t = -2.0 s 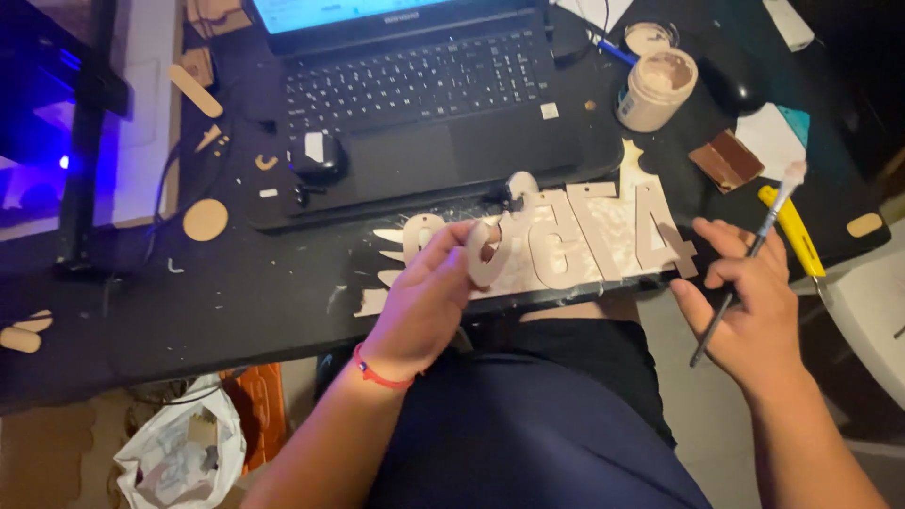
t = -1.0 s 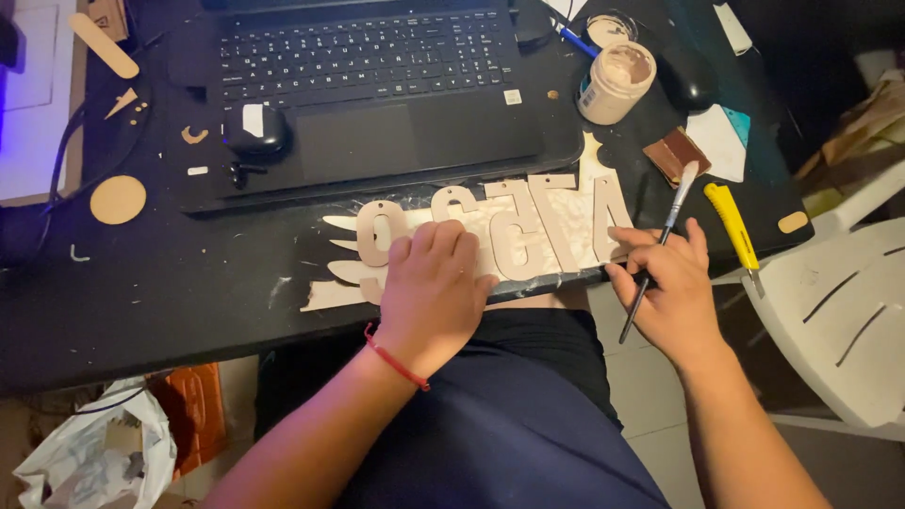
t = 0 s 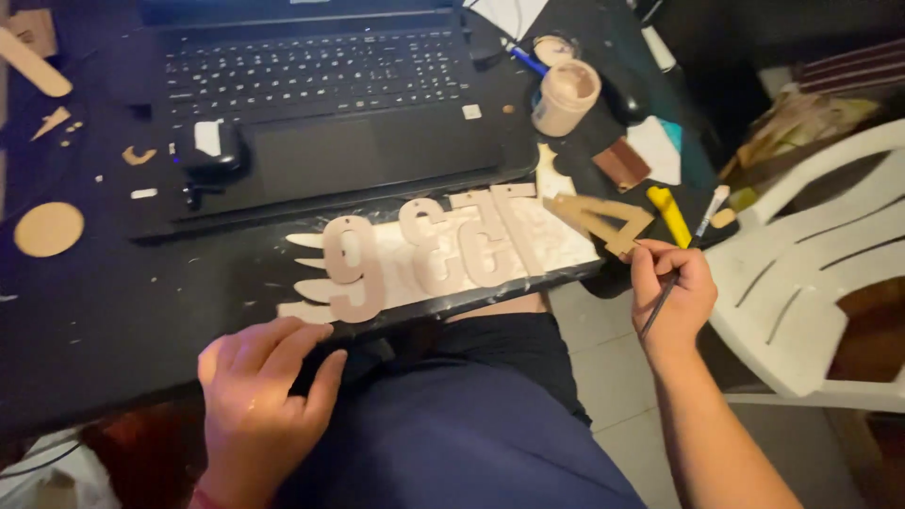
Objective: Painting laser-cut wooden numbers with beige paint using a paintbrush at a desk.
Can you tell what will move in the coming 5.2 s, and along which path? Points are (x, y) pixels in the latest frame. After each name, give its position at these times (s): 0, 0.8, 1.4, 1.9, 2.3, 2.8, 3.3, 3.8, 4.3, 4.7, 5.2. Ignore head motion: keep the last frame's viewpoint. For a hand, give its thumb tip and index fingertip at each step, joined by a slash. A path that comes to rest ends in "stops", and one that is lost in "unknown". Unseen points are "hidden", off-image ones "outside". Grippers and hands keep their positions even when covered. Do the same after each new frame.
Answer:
black-handled paintbrush: (682, 262) (534, 366) (593, 311) (597, 317) (588, 304) (567, 280) (531, 284) (538, 290) (551, 268) (589, 309) (595, 312)
wooden number 4: (604, 222) (400, 322) (281, 278) (285, 279) (262, 268) (293, 289) (346, 277) (354, 285) (252, 267) (284, 277) (277, 276)
left hand: (337, 350)/(327, 334) (363, 364)/(370, 310) (251, 293)/(266, 268) (257, 298)/(258, 265) (227, 311)/(219, 283) (241, 352)/(212, 315) (295, 389)/(236, 331) (288, 383)/(232, 350) (233, 328)/(207, 284) (272, 316)/(254, 284) (362, 335)/(349, 293)
right hand: (643, 252)/(657, 279) (474, 378)/(452, 361) (532, 316)/(562, 345) (541, 313)/(568, 340) (532, 318)/(559, 351) (491, 334)/(533, 328) (428, 347)/(487, 358) (426, 356)/(486, 370) (465, 319)/(512, 317) (540, 302)/(570, 304) (545, 308)/(574, 311)

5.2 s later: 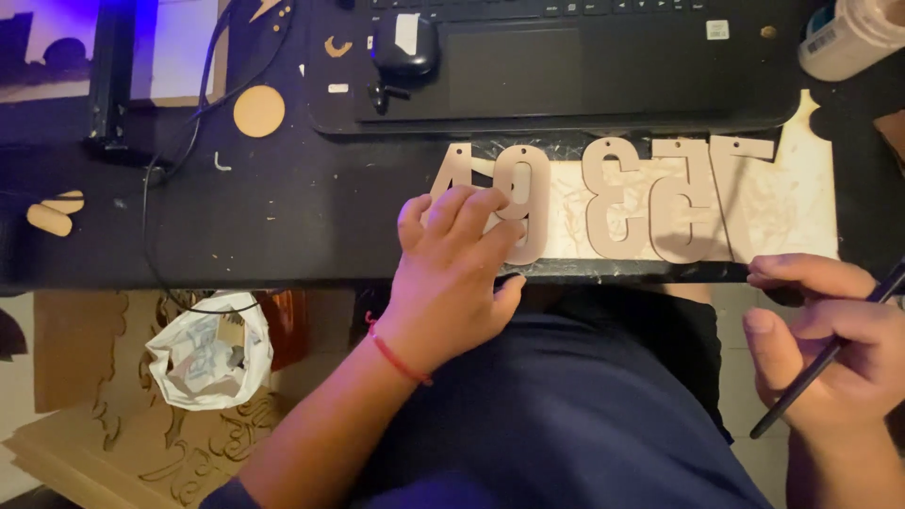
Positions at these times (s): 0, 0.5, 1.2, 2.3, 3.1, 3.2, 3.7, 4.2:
black-handled paintbrush: (841, 339) (868, 371) (847, 360) outside (817, 248) outside outside outside
wooden number 9: (520, 202) (530, 187) (527, 207) (515, 194) stops
wooden number 7: (734, 195) (734, 195) (734, 195) (734, 195) (743, 196) (769, 196) outside (806, 252)
left hand: (516, 283)/(515, 236) (461, 232)/(478, 214) (526, 264)/(523, 250) (678, 323)/(651, 332) (615, 332)/(584, 387) (613, 328)/(586, 381) (713, 320)/(732, 307) (729, 339)/(741, 320)
right hand: (757, 313)/(803, 328) (783, 331)/(815, 367) (762, 336)/(800, 358) (820, 343)/(862, 370) (748, 260)/(792, 271) (810, 278)/(871, 302) outside (795, 341)/(858, 400)

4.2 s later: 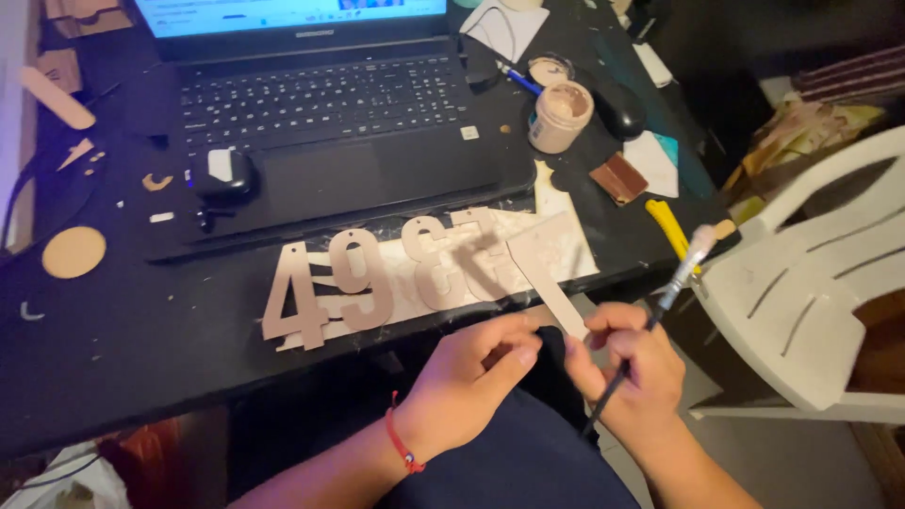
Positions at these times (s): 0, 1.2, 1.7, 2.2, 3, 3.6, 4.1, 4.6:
black-handled paintbrush: (649, 328) (645, 37) (622, 63) (696, 49) (695, 382) (682, 376) (691, 368) (694, 341)
wooden number 7: (547, 276) (447, 296) (446, 288) (446, 281) (454, 303) (436, 314) (443, 325) (448, 334)
left hand: (529, 352)/(540, 335) (457, 329)/(483, 345) unknown
right hand: (573, 340)/(618, 370) (618, 53)/(620, 50) (589, 78)/(599, 81) (687, 42)/(692, 50) (704, 373)/(722, 390) (686, 378)/(700, 384) (718, 367)/(727, 379) (756, 367)/(742, 340)

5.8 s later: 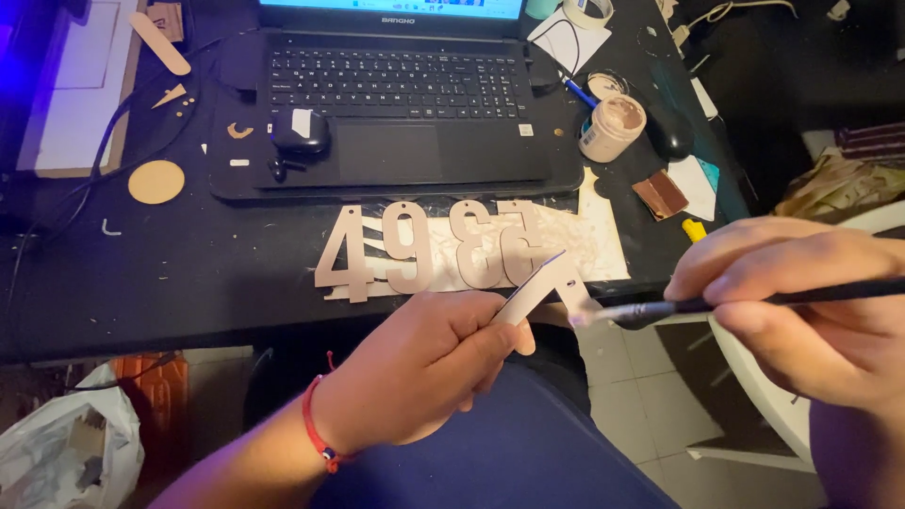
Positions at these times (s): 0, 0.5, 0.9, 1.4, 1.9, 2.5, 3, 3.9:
black-handled paintbrush: (735, 301) (751, 283) (674, 378) (739, 354) (736, 358) (732, 339) (744, 367) (758, 353)
left hand: (512, 329)/(516, 368) (505, 329)/(518, 365) (514, 319)/(522, 364) (519, 325)/(529, 366) (510, 327)/(529, 356) stops
right hand: (729, 307)/(721, 296) (864, 303)/(839, 277) (679, 415)/(700, 381) (746, 385)/(766, 363) (692, 359)/(712, 343) (768, 365)/(706, 322) (763, 396)/(754, 361) (741, 366)/(770, 344)

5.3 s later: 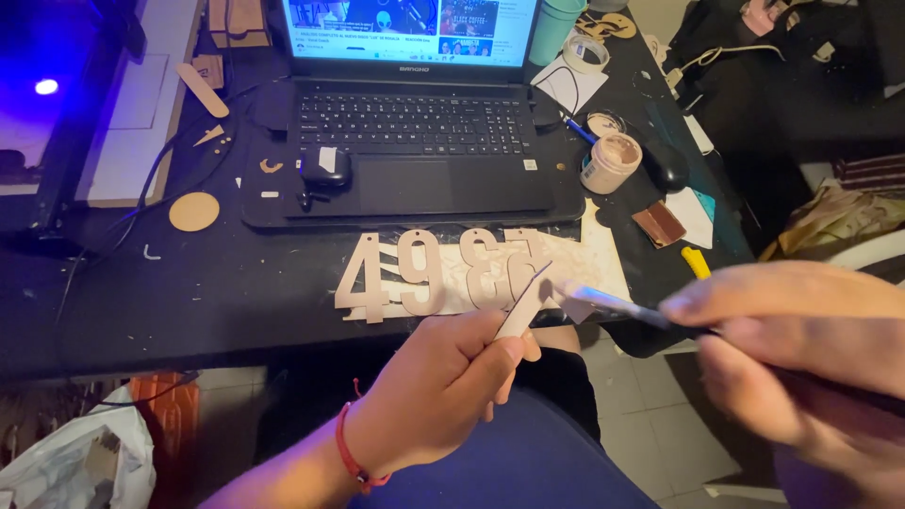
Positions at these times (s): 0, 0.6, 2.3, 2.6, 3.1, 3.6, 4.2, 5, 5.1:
black-handled paintbrush: (728, 339) (726, 372) (740, 354) (720, 312) (718, 314) (784, 315) (647, 269) (685, 343) (679, 354)
wooden number 7: (532, 298) (530, 297) (529, 300) (533, 307) (529, 308) (516, 298) (519, 308) (487, 253) (491, 255)
left hand: (509, 343)/(530, 371) (506, 344)/(524, 375) (503, 349)/(525, 376) (507, 355)/(528, 384) (500, 356)/(525, 386) (495, 365)/(538, 353) (517, 369)/(547, 334) (496, 340)/(518, 321) (497, 346)/(521, 324)
right hand: (708, 356)/(719, 325) (669, 379)/(684, 343) (721, 363)/(749, 342) (688, 317)/(710, 297) (696, 316)/(728, 297) (819, 351)/(779, 349) (573, 308)/(630, 277) (718, 399)/(667, 341) (681, 378)/(633, 325)

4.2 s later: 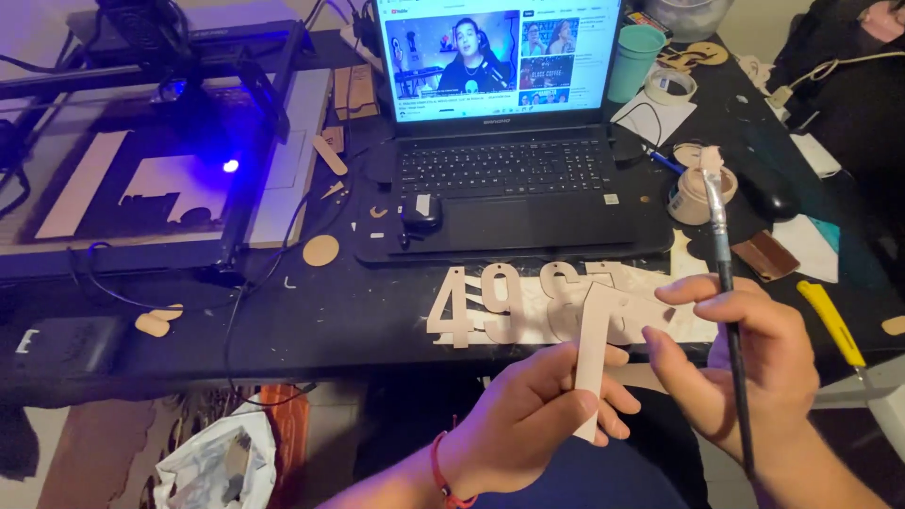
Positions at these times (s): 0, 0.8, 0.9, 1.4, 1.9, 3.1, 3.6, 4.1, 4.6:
black-handled paintbrush: (730, 304) (771, 380) (761, 391) (721, 380) (727, 364) (718, 409) (735, 365) (712, 430) (736, 325)
wooden number 7: (594, 339) (563, 286) (567, 288) (560, 289) (567, 291) (576, 291) (567, 294) (569, 288) (563, 299)
left hand: (593, 397)/(624, 366) (572, 369)/(595, 353) (573, 375)/(599, 356) (569, 367)/(585, 369) (570, 371)/(567, 396) (572, 372)/(559, 408) (566, 371)/(558, 404) (565, 373)/(550, 411) (564, 374)/(554, 413)
right hand: (651, 342)/(709, 311) (812, 441)/(750, 378) (762, 414)/(711, 359) (684, 376)/(651, 340) (684, 356)/(654, 337) (704, 417)/(657, 389) (720, 375)/(693, 345) (689, 432)/(646, 402) (740, 352)/(700, 313)

